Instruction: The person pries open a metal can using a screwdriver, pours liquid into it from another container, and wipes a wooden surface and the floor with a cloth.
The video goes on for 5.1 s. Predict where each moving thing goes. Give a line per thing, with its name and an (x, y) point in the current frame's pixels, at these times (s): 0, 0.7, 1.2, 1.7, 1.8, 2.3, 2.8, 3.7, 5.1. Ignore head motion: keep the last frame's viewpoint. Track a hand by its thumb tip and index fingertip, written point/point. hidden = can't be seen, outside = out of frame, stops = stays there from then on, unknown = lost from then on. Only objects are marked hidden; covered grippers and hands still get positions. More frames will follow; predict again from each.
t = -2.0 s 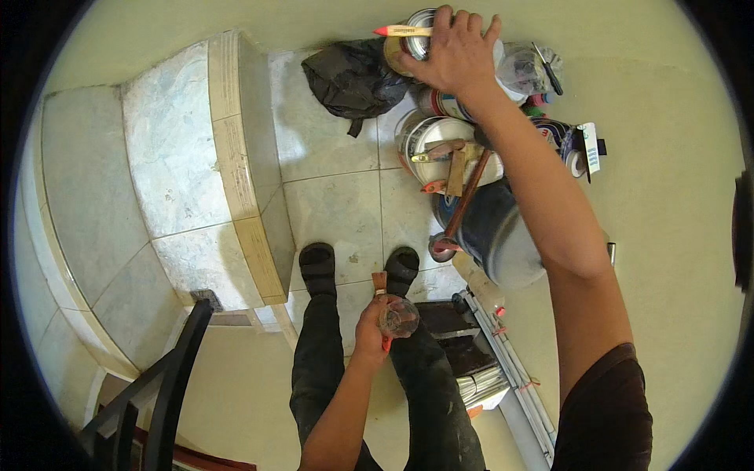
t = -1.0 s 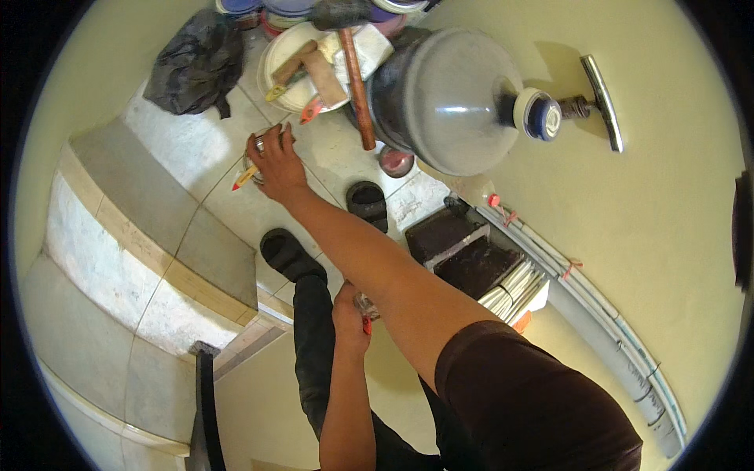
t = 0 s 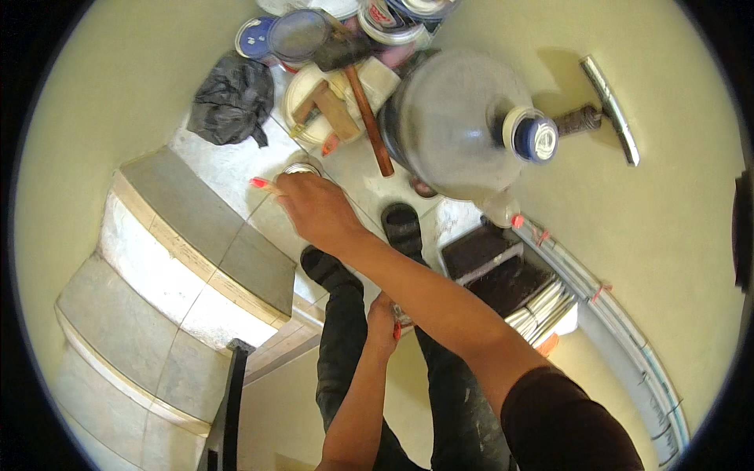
metal can with yellow and red label: (303, 173) (303, 173) (303, 173) (303, 173) (303, 173) (303, 173) (303, 173) (316, 165) (314, 315)
black-handled screwdriver: outside outside outside outside outside (328, 269) (313, 231) (350, 188) (368, 361)
paintbrush with orange handle: (397, 327) (389, 294) (385, 289) (284, 322) (240, 334) (192, 306) (192, 313) (194, 330) (194, 330)
clear plastic cup: (403, 316) (408, 292) (405, 288) (308, 334) (263, 341) (207, 320) (209, 335) (218, 370) (218, 370)
paintbrush with yellow handle and red tip: (271, 185) (296, 33) (300, 38) stops
left hand: (390, 289)/(404, 289) (382, 278)/(401, 277) (378, 275)/(394, 272) (280, 321)/(299, 313) (243, 329)/(258, 320) (206, 295)/(214, 296) (173, 289)/(167, 290) (325, 195)/(296, 152) (344, 348)/(255, 291)
right hand: (282, 202)/(282, 186) (304, 21)/(309, 7) outside outside outside (346, 269)/(334, 251) (330, 222)/(319, 209) (361, 188)/(349, 166) (409, 365)/(383, 354)

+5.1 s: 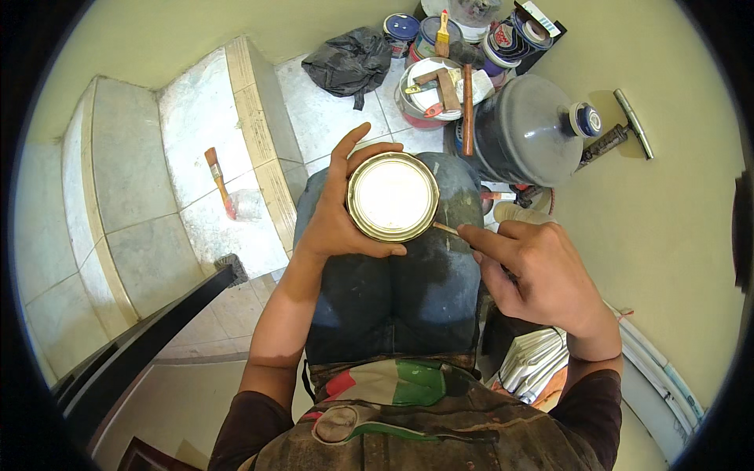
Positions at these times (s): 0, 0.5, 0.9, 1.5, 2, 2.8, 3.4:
metal can with yellow and red label: (392, 197) (396, 202) (402, 205) (404, 205) (405, 205) (394, 204) (376, 198)
black-handled screwdriver: (457, 232) (454, 235) (458, 246) (461, 239) (463, 237) (456, 235) (422, 225)
left hand: (404, 251)/(366, 124) (406, 262)/(378, 129) (409, 263)/(388, 132) unknown
right hand: (494, 259)/(471, 233) (488, 265)/(471, 241) (498, 278)/(475, 255) (502, 270)/(477, 246) (504, 266)/(481, 243) (469, 248)/(468, 239) (425, 240)/(424, 216)

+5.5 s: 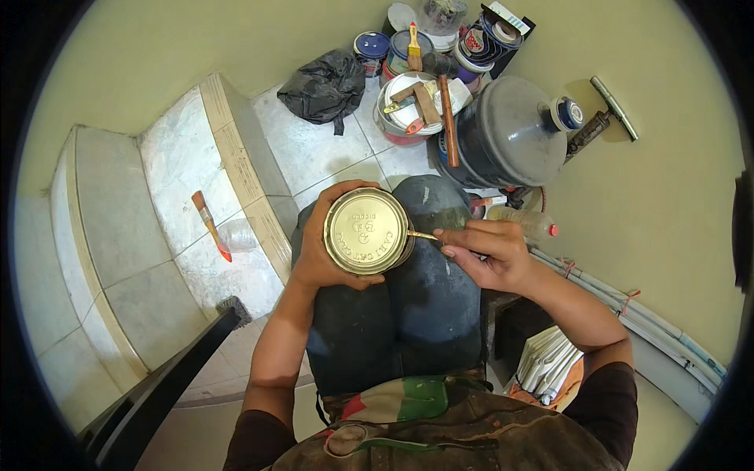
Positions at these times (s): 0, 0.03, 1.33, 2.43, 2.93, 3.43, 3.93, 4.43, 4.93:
metal can with yellow and red label: (368, 231) (368, 231) (386, 250) (384, 247) (369, 247) (386, 248) (389, 242) (386, 246) (380, 251)
black-handled screwdriver: (436, 238) (437, 238) (465, 245) (463, 220) (447, 216) (440, 240) (444, 232) (447, 224) (435, 237)
left hand: (384, 282)/(362, 182) (384, 282)/(362, 182) (406, 294)/(375, 212) (396, 287)/(373, 205) (385, 296)/(353, 209) (405, 289)/(374, 212) (407, 261)/(381, 207) (405, 271)/(382, 216) (392, 281)/(375, 228)
right hand: (449, 249)/(438, 231) (449, 248)/(438, 230) (480, 263)/(466, 240) (464, 236)/(455, 222) (445, 235)/(434, 224) (461, 256)/(450, 244) (447, 250)/(436, 238) (449, 246)/(435, 233) (434, 260)/(423, 246)

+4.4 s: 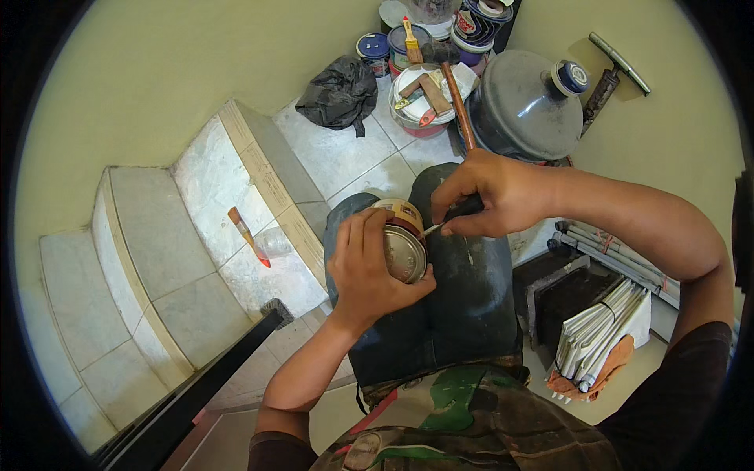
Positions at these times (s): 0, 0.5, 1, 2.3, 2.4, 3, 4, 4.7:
black-handled screwdriver: (454, 214) (445, 228) (439, 236) (455, 222) (455, 221) (447, 226) (444, 243) hidden
left hand: (423, 264)/(391, 214) (412, 275)/(385, 226) (403, 279)/(380, 226) (418, 261)/(403, 210) (417, 262)/(402, 210) (411, 270)/(399, 216) (405, 281)/(393, 224) (419, 268)/(408, 216)
right hand: (458, 235)/(443, 224) (445, 251)/(434, 238) (437, 253)/(423, 243) (457, 241)/(446, 228) (455, 238)/(446, 224) (448, 243)/(439, 232) (447, 262)/(438, 248) (457, 256)/(449, 245)

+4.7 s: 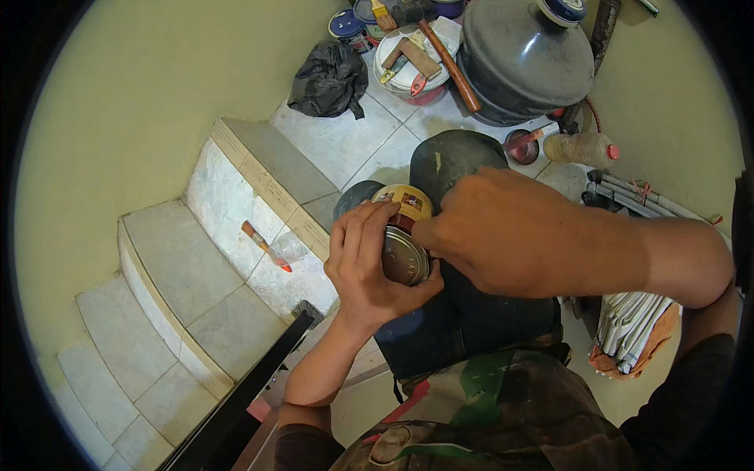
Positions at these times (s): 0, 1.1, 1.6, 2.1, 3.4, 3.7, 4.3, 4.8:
metal can with yellow and red label: (403, 233) (396, 231) (278, 261) (329, 274) (314, 269) stops
black-handled screwdriver: hidden (437, 211) (376, 48) (376, 279) (339, 282) (329, 277) (338, 278) (345, 278)
left hand: (425, 260)/(398, 208) (416, 260)/(388, 202) (308, 274)/(248, 245) (352, 281)/(309, 267) (297, 281)/(292, 260) (295, 279)/(292, 260) (299, 274)/(296, 257) (301, 273)/(298, 257)
right hand: (454, 250)/(444, 239) (446, 224)/(436, 213) (400, 63)/(374, 50) (377, 287)/(376, 273) (342, 291)/(352, 288) (331, 287)/(344, 287) (337, 287)/(346, 282) (351, 287)/(361, 283)

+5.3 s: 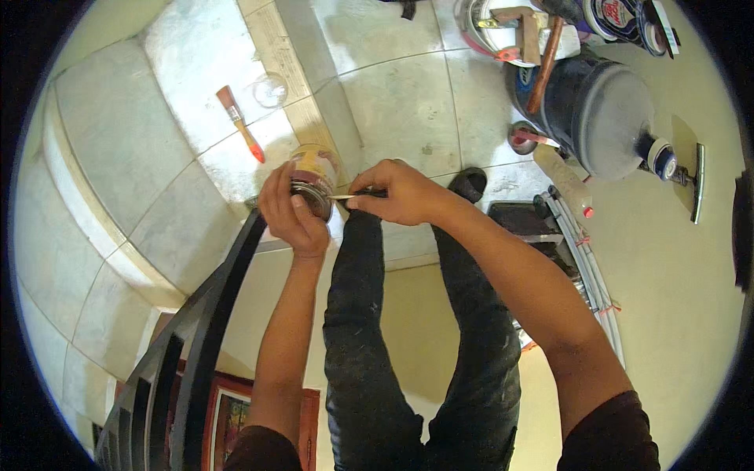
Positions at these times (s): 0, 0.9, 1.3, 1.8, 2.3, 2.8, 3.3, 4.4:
metal can with yellow and red label: (313, 180) (312, 176) (311, 177) (312, 175) (312, 176) (313, 174) (312, 175) (314, 196)
black-handled screwdriver: (359, 194) (354, 193) (361, 182) (336, 201) (359, 195) (332, 199) (353, 184) (365, 213)
left hand: (297, 194)/(289, 164) (296, 194)/(291, 166) (295, 198)/(289, 170) (297, 194)/(292, 170) (298, 195)/(289, 170) (292, 192)/(289, 168) (295, 193)/(289, 170) (340, 228)/(280, 184)
right hand: (355, 207)/(355, 198) (343, 201)/(352, 194) (352, 197)/(351, 194) (336, 213)/(351, 214) (354, 209)/(352, 199) (329, 213)/(341, 213) (350, 196)/(350, 187) (364, 221)/(367, 210)

